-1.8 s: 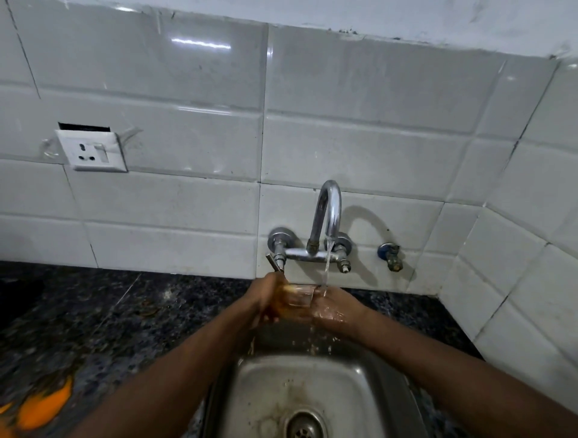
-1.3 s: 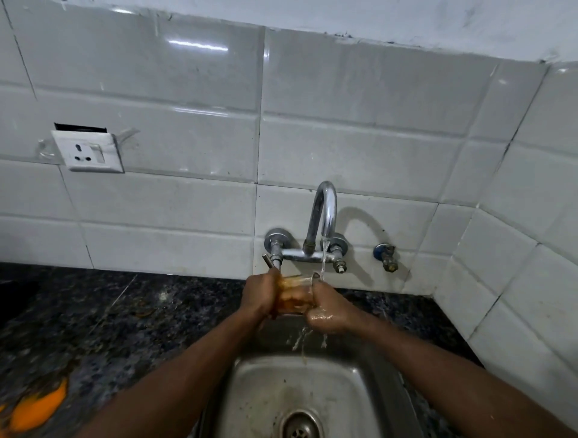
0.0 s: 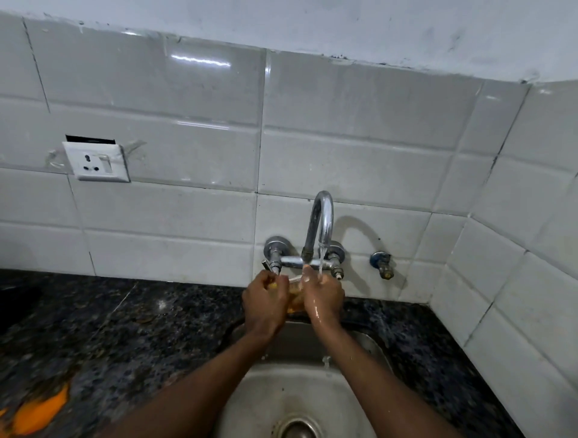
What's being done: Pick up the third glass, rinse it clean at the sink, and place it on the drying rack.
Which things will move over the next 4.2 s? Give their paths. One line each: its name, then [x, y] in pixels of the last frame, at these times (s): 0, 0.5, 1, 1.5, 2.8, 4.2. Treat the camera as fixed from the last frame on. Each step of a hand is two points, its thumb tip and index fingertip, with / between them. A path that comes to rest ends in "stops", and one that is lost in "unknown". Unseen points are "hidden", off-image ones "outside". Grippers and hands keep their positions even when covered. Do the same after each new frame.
clear drinking glass: [294, 296] [292, 302] [298, 294] [294, 296] [303, 304] [308, 287]
left hand: [280, 275]/[286, 285] [283, 278]/[287, 297] [284, 272]/[285, 281] [283, 271]/[291, 287] [297, 259]/[290, 272] [314, 262]/[309, 271]
right hand: [309, 265]/[304, 286] [305, 272]/[300, 295] [309, 264]/[302, 281] [309, 262]/[303, 286] [307, 290]/[306, 286] [298, 309]/[306, 283]

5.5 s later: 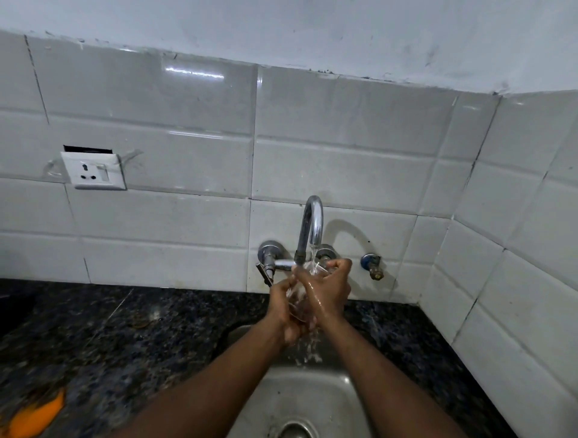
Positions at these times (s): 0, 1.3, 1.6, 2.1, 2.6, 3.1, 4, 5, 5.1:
clear drinking glass: [304, 292] [293, 283] [296, 293] [299, 289] [296, 288] [308, 302] [293, 295] [287, 285] [287, 285]
left hand: [295, 277]/[318, 291] [289, 261]/[286, 264] [293, 262]/[288, 271] [300, 261]/[298, 268] [290, 254]/[285, 270] [277, 260]/[290, 287] [275, 271]/[279, 286] [266, 274]/[274, 283] [269, 269]/[277, 281]
right hand: [295, 266]/[325, 262] [288, 306]/[289, 273] [287, 312]/[291, 275] [297, 319]/[294, 286] [293, 302]/[296, 263] [286, 293]/[310, 271] [304, 319]/[274, 304] [289, 294]/[278, 280] [285, 302]/[271, 280]

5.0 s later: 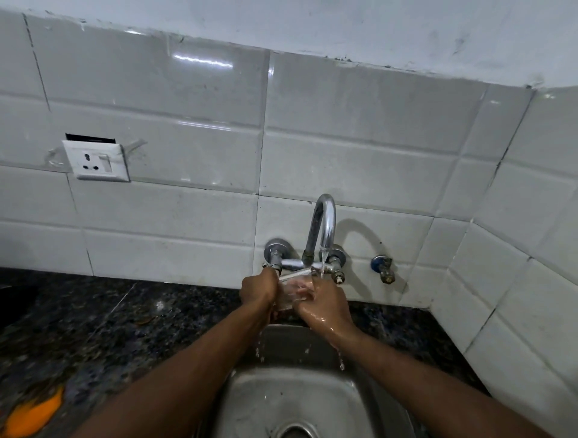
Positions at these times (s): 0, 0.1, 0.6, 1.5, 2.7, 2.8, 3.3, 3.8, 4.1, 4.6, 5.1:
clear drinking glass: [294, 288] [294, 289] [300, 304] [294, 294] [292, 299] [296, 302] [294, 301] [317, 309] [311, 309] [307, 309] [313, 311]
left hand: [273, 275]/[280, 285] [276, 270]/[284, 283] [279, 275]/[284, 290] [274, 265]/[284, 278] [281, 278]/[287, 288] [281, 278]/[286, 289] [283, 283]/[289, 293] [283, 310]/[300, 331] [302, 283]/[312, 302] [298, 272]/[295, 293] [270, 296]/[270, 307]
right hand: [296, 299]/[285, 283] [292, 307]/[278, 284] [308, 333]/[281, 312] [304, 263]/[289, 277] [313, 322]/[285, 306] [318, 322]/[289, 311] [307, 322]/[290, 309] [297, 292]/[314, 301] [322, 284]/[315, 302] [323, 289]/[312, 299] [294, 288]/[309, 299]

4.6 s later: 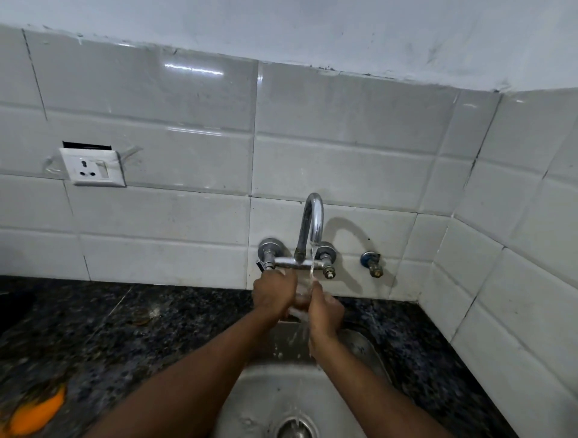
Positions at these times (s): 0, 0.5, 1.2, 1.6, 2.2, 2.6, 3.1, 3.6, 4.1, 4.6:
clear drinking glass: [300, 302] [305, 303] [307, 294] [291, 294] [232, 303] [129, 291] [13, 287] outside outside outside
left hand: [290, 267]/[288, 288] [264, 291]/[265, 302] [268, 267]/[268, 279] [283, 273]/[289, 287] [234, 253]/[223, 275] [89, 282]/[86, 291] outside outside outside outside
right hand: [314, 282]/[304, 292] [287, 282]/[301, 292] [292, 274]/[305, 281] [301, 276]/[298, 291] [213, 307]/[223, 289] [113, 300]/[132, 275] outside/[14, 277] outside outside outside

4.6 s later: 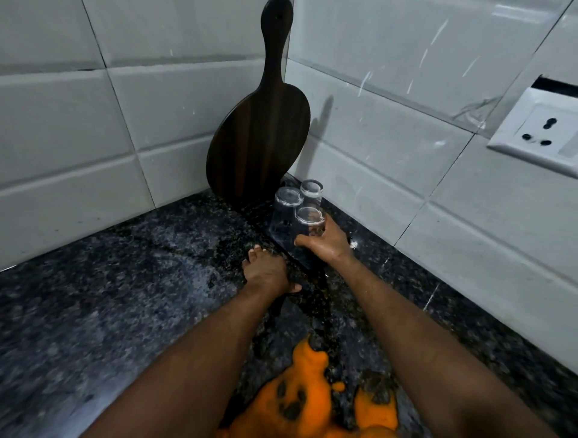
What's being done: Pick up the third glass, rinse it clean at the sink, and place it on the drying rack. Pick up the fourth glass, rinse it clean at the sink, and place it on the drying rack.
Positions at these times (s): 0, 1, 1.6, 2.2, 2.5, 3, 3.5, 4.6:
clear drinking glass: [308, 230] [313, 243] [313, 243] hidden hidden hidden hidden hidden
left hand: [299, 287]/[266, 249] [357, 423]/[332, 430] outside outside outside outside outside outside
right hand: [295, 240]/[308, 217] [391, 374]/[354, 394] outside outside outside outside outside outside

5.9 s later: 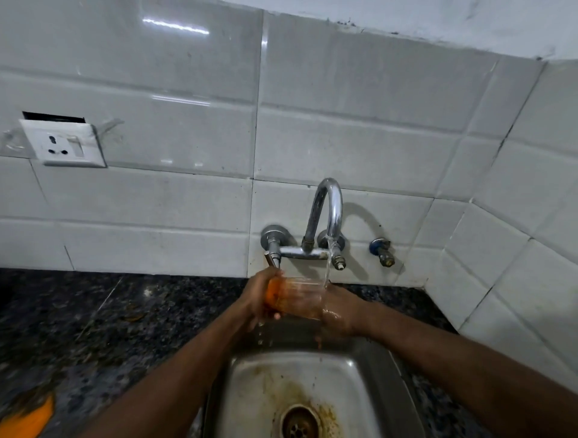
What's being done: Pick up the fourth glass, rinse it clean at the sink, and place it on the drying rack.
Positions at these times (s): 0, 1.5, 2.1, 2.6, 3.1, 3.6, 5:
drinking glass with orange residue: [295, 298] [299, 309] [293, 307] [295, 308] [296, 305] [297, 301] [296, 299]
left hand: [278, 271]/[287, 285] [282, 279]/[285, 292] [276, 278]/[281, 293] [277, 285]/[280, 299] [273, 280]/[279, 296] [275, 274]/[286, 292] [275, 278]/[283, 291]
right hand: [304, 323]/[279, 304] [309, 325]/[295, 309] [303, 330]/[278, 309] [310, 331]/[286, 312] [307, 326]/[290, 315] [317, 269]/[309, 296] [312, 261]/[309, 284]

